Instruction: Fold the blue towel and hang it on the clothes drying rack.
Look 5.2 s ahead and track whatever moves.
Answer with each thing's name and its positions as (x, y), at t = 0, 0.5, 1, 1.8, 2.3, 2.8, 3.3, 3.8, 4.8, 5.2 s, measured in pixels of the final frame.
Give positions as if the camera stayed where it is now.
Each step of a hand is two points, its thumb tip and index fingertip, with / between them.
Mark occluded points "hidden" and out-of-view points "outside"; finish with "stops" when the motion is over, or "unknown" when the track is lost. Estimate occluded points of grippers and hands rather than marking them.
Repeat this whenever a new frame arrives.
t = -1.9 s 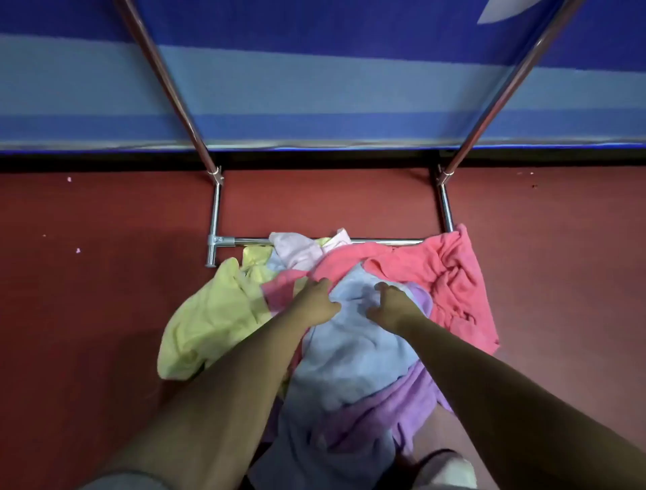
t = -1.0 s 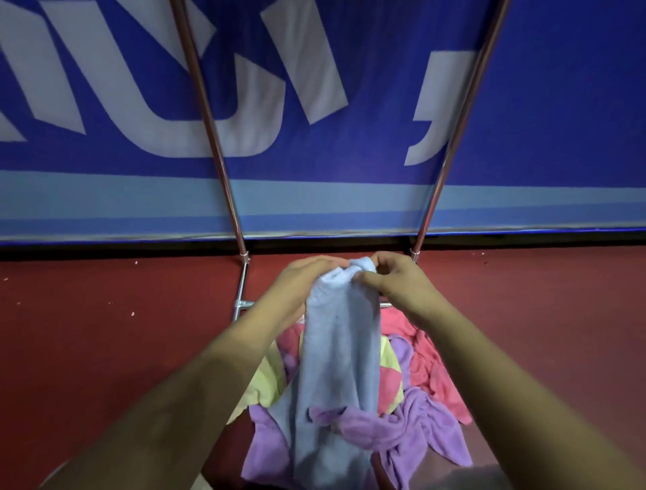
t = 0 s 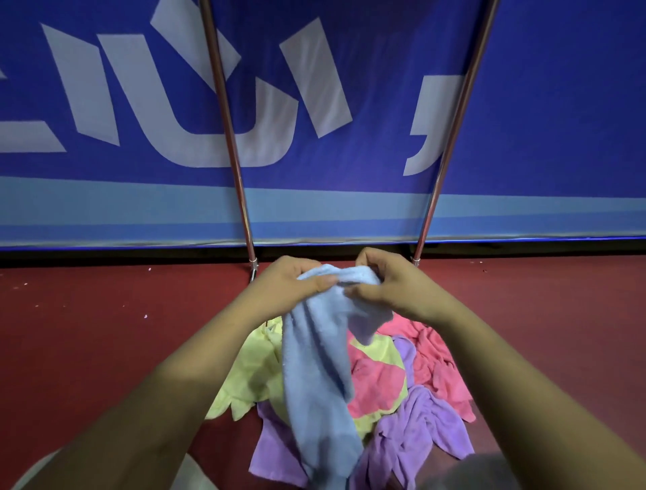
light blue towel: (321, 374) (325, 355) (334, 369) (334, 347) (332, 361) (335, 385) (334, 378) (346, 332) (360, 154) (372, 174)
left hand: (337, 278)/(331, 290) (324, 274)/(328, 265) (334, 283)/(337, 276) (265, 237)/(261, 243) (268, 258)/(271, 253) (326, 283)/(328, 285) (333, 287)/(329, 288) (312, 208)/(311, 216) outside outside
right hand: (348, 292)/(363, 282) (362, 264)/(365, 260) (362, 276)/(351, 275) (411, 247)/(419, 255) (419, 248)/(418, 252) (374, 259)/(375, 250) (352, 267)/(352, 271) (408, 203)/(410, 211) outside outside

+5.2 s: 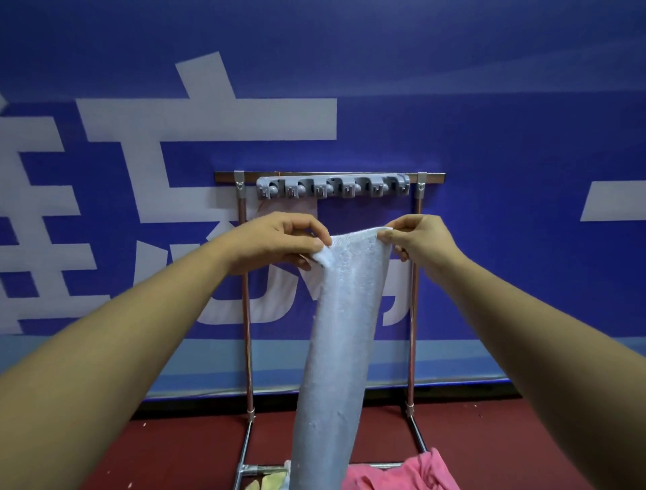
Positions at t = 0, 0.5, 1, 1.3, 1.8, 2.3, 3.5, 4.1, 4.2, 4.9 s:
light blue towel: (337, 359) (340, 357) (318, 362) (312, 366) (332, 372) (330, 350) (354, 358) (314, 327) (311, 321) (333, 305)
left hand: (321, 250)/(330, 246) (331, 241)/(337, 243) (337, 241)/(335, 238) (337, 237)/(328, 235) (329, 265)/(323, 276) (327, 226)/(319, 222) (351, 375)/(349, 363) (313, 307)/(321, 302) (319, 299)/(328, 295) (311, 304)/(315, 313)
right hand: (380, 233)/(385, 237) (375, 245)/(374, 245) (346, 241)/(350, 236) (334, 237)/(333, 235) (350, 253)/(349, 248) (353, 223)/(353, 218) (358, 215)/(354, 213) (419, 287)/(430, 287) (400, 306)/(407, 308) (361, 273)/(372, 273)

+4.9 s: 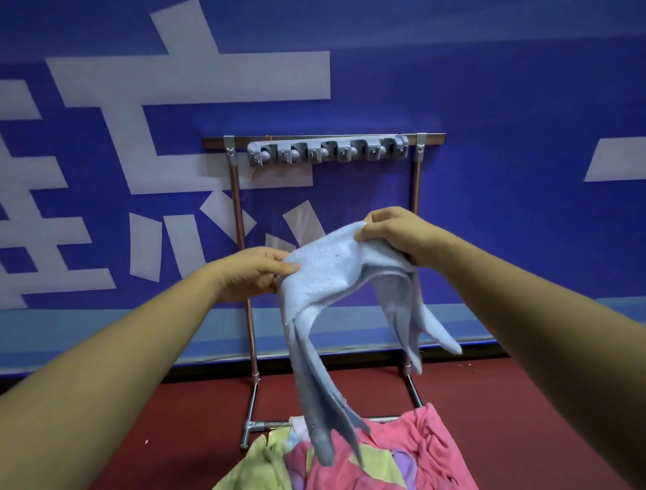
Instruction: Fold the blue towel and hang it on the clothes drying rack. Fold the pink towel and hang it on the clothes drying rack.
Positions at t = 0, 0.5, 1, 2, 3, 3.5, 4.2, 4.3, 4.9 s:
light blue towel: (328, 271) (273, 237) (250, 175) (250, 206) (263, 266) stops
pink towel: (338, 465) (338, 465) (338, 465) (338, 465) (338, 465) (338, 465) (330, 448) (331, 434) (320, 355)
left hand: (305, 270)/(310, 279) (281, 213)/(288, 220) (249, 161)/(250, 168) (247, 165)/(247, 163) (273, 277)/(268, 275) (309, 391)/(309, 391) (321, 473)/(316, 470) (321, 460)/(315, 453) (319, 356)/(309, 339)
right hand: (356, 238)/(367, 237) (299, 212)/(295, 217) (271, 167)/(282, 171) (271, 158)/(271, 164) (302, 272)/(307, 264) (348, 386)/(360, 381) (349, 471)/(352, 466) (347, 458)/(351, 456) (335, 351)/(341, 352)

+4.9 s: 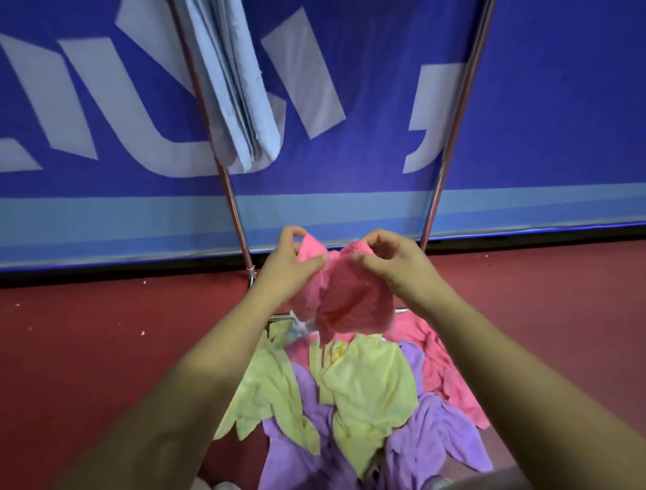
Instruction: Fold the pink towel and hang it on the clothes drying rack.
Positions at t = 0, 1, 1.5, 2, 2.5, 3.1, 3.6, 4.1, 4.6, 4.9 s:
pink towel: (343, 291) hidden hidden hidden outside (269, 436) outside hidden hidden hidden
left hand: (326, 259)/(311, 237) (309, 278)/(306, 264) (308, 268)/(306, 272) (316, 268)/(306, 279) (220, 239)/(216, 257) (201, 257)/(207, 253) (262, 294)/(284, 283) (314, 280)/(316, 286) (323, 274)/(318, 280) (332, 302)/(321, 306)
right hand: (352, 256)/(361, 257) (367, 266)/(370, 266) (353, 274)/(361, 278) (326, 309)/(333, 308) (380, 291)/(394, 296) (384, 257)/(412, 267) (393, 262)/(393, 255) (352, 265)/(354, 259) (323, 291)/(327, 301) (342, 269)/(348, 279)

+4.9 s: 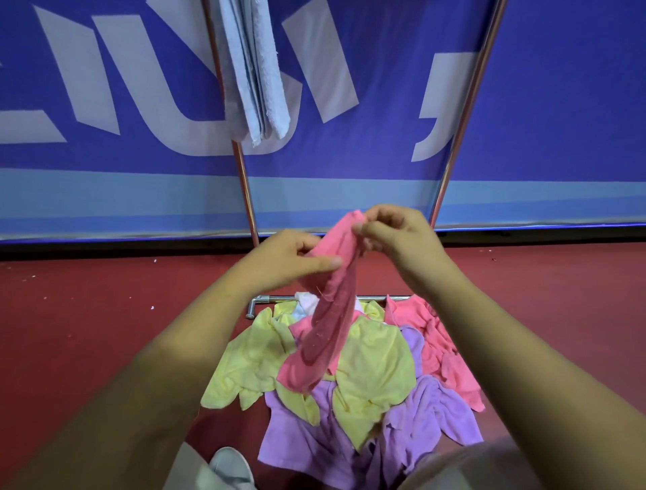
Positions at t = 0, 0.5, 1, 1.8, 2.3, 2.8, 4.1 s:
pink towel: (328, 303) (335, 262) (365, 119) (405, 217) (415, 189) (336, 204) (378, 179)
left hand: (342, 261)/(330, 267) (297, 178)/(295, 182) outside outside outside outside (389, 5)/outside
right hand: (352, 229)/(358, 237) (397, 167)/(402, 180) outside outside outside outside outside

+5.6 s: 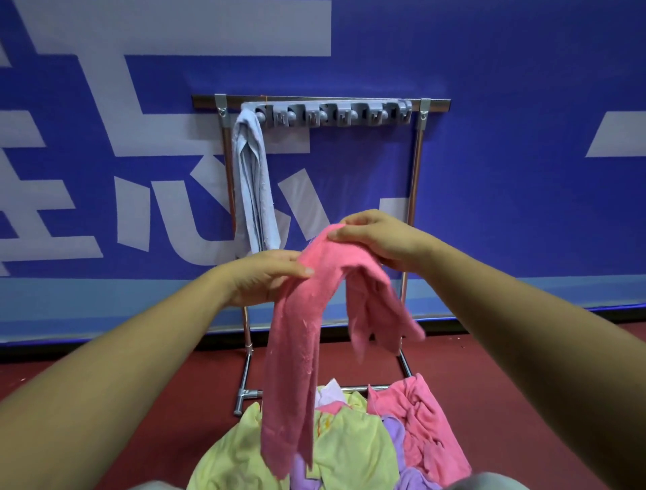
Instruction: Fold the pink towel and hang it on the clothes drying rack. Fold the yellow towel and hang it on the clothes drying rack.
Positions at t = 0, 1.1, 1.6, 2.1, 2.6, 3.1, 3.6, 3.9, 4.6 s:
pink towel: (318, 283) (310, 188) (282, 143) (283, 178) (281, 186) (284, 177) (284, 177) (284, 177) hidden
left hand: (314, 274)/(325, 276) (298, 161)/(293, 164) (275, 107)/(275, 110) (271, 113)/(268, 111) (272, 129)/(271, 126) (281, 215)/(283, 210) (299, 342)/(302, 344) (302, 389)/(304, 396) (327, 418)/(321, 414)
right hand: (330, 236)/(336, 249) (318, 156)/(324, 160) (293, 103)/(302, 109) (300, 114)/(297, 114) (292, 130)/(294, 133) (312, 216)/(319, 217) (344, 344)/(354, 351) (353, 397)/(358, 398) (349, 418)/(346, 398)

